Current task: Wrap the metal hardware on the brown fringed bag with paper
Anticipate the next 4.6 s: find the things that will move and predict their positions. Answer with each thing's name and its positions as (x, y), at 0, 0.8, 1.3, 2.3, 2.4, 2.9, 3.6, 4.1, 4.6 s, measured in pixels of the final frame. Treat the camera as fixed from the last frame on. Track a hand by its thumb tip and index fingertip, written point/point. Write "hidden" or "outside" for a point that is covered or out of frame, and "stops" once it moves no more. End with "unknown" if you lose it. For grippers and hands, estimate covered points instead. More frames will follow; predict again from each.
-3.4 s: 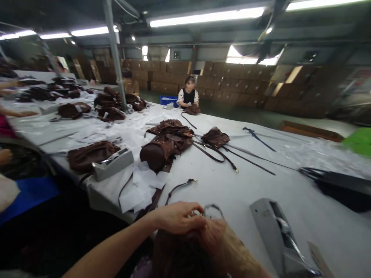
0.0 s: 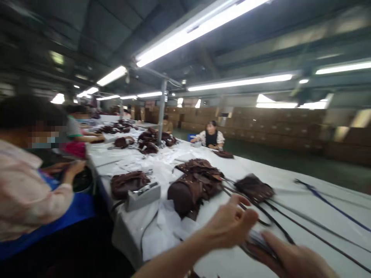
paper-covered bag strap: (258, 243) (267, 246) (281, 256) (272, 242) (275, 245) (269, 248) (268, 256) (264, 265) (257, 258)
left hand: (260, 212)/(260, 214) (249, 205)/(252, 215) (259, 206)/(258, 217) (255, 201)/(252, 208) (256, 206)/(255, 212) (258, 213)/(254, 218) (303, 267)/(284, 252) (294, 271)/(282, 265) (246, 220)/(239, 225)

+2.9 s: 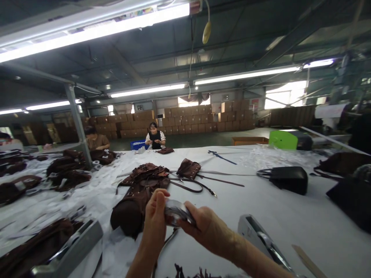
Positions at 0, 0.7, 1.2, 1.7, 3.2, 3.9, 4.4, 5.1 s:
paper-covered bag strap: (179, 213) (180, 219) (180, 228) (175, 227) (188, 240) (199, 277) (194, 261) (194, 250)
left hand: (164, 194)/(168, 198) (189, 213)/(186, 209) (188, 219)/(188, 218) (160, 205)/(163, 210) (182, 216)/(181, 222) (203, 259)/(201, 260) (188, 233)/(185, 237) (194, 224)/(191, 227)
right hand: (178, 224)/(184, 222) (184, 228)/(186, 225) (181, 248)/(184, 234) (190, 238)/(197, 229) (184, 246)/(186, 248) outside (206, 236)/(202, 255) (196, 230)/(197, 250)

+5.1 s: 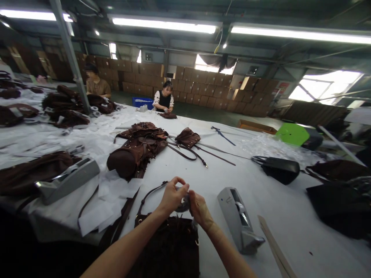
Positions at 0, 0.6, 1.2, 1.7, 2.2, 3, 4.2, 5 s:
paper-covered bag strap: (183, 203) (179, 220) (178, 229) (177, 227) (177, 225) (187, 222) (186, 236) (181, 242)
tan and white paper strip: hidden hidden hidden (271, 242) (290, 245) (181, 204) (187, 224) (182, 228)
left hand: (189, 185)/(185, 186) (182, 206)/(174, 215) (182, 219)/(178, 233) unknown
right hand: (190, 190)/(185, 202) (180, 217)/(185, 217) (178, 228)/(184, 225) (282, 255)/(287, 261) (304, 251)/(301, 257) (186, 220)/(182, 225) (185, 225)/(185, 229) (189, 248)/(185, 231)

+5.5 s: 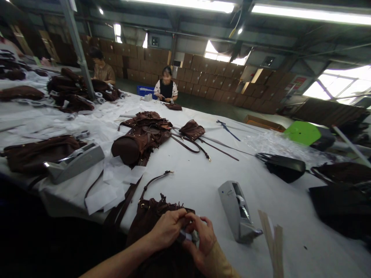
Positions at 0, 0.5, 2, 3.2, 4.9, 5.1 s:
paper-covered bag strap: (185, 233) (184, 223) (182, 206) (192, 207) (188, 214) (188, 214)
tan and white paper strip: (185, 232) (184, 214) (188, 204) (188, 204) (180, 211) (181, 211)
left hand: (189, 216)/(190, 227) (187, 208)/(185, 212) (184, 195)/(185, 204) (191, 200)/(188, 208) (184, 210)/(180, 214) (186, 213)/(182, 214)
right hand: (189, 243)/(184, 218) (190, 229)/(183, 209) (192, 210)/(184, 197) (191, 206)/(191, 219) (256, 218)/(253, 228) (258, 223)/(254, 228)

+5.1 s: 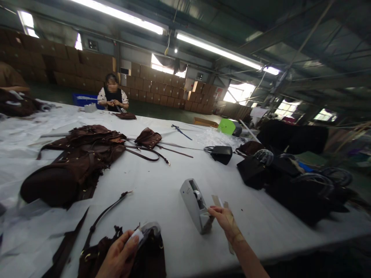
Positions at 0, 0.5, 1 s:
paper-covered bag strap: (146, 234) (148, 233) (153, 227)
tan and white paper strip: (137, 236) (139, 234) (146, 233)
piece of clear tape: (206, 209) (214, 227) (201, 242)
left hand: (142, 234)/(140, 237) (142, 232)/(141, 238) (149, 232)/(148, 236)
right hand: (208, 207)/(208, 212) (215, 224)/(213, 228) (200, 242)/(199, 248)

